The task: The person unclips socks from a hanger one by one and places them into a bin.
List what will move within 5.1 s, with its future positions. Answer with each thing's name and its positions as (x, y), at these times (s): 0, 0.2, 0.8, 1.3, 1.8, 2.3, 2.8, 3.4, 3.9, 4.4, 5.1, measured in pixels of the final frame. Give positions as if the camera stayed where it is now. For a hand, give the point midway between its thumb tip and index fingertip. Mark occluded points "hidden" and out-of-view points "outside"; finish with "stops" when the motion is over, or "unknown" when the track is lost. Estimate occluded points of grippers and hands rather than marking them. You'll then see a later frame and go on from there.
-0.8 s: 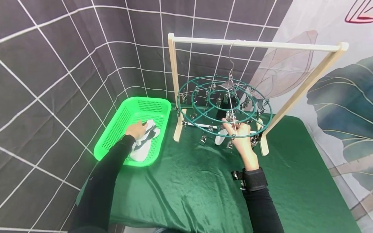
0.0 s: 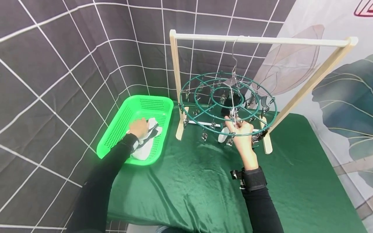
white sock: (150, 126) (140, 136) stops
black sock: (260, 136) (260, 136) (260, 136) (260, 136) (260, 136) (243, 162) (232, 176) (216, 169) (209, 161) (206, 172) (188, 155)
left hand: (148, 119) (158, 107) (215, 130) (215, 128) (200, 119) (190, 106) (190, 97) (179, 112) (201, 140) (204, 145) (188, 127)
right hand: (232, 124) (233, 124) (231, 124) (228, 141) (260, 134) (243, 143) (235, 148) (225, 146) (221, 144) (221, 145) (226, 145)

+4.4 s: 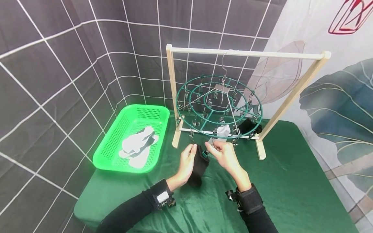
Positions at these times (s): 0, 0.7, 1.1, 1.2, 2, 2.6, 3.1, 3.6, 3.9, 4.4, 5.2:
black sock: (199, 166) (182, 152) (159, 131) (155, 131) (150, 135) (151, 134) (144, 134) stops
left hand: (199, 150) (183, 133) (157, 115) (152, 115) (147, 125) (146, 126) (149, 112) (194, 122) (202, 127) (198, 126) (173, 121)
right hand: (215, 150) (220, 150) (220, 150) (220, 150) (219, 150) (220, 150) (220, 150) (216, 150) (212, 150) (222, 121) (225, 125)

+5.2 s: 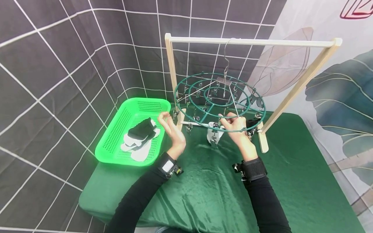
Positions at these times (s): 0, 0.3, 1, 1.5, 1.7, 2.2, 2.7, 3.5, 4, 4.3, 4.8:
white sock: (214, 133) (214, 133) (209, 140) (204, 138) (199, 142) (167, 129) (150, 127) (146, 128) (145, 126) (132, 133) (132, 133)
left hand: (173, 115) (199, 128) (208, 130) (201, 130) (196, 130) (171, 119) (145, 123) (142, 129) (143, 126) (155, 104) (213, 128)

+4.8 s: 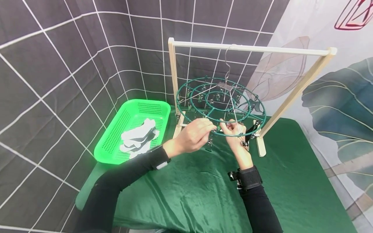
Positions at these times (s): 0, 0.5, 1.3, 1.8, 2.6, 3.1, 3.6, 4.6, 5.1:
black sock: (251, 133) (251, 133) (251, 133) (242, 152) (222, 155) (221, 155) (215, 159) (179, 144) (151, 126)
left hand: (214, 129) (213, 132) (197, 121) (192, 114) (174, 108) (220, 142) (216, 148) (189, 135) (156, 116)
right hand: (227, 124) (223, 128) (258, 130) (254, 140) (246, 143) (244, 144) (242, 144) (248, 144) (249, 145)

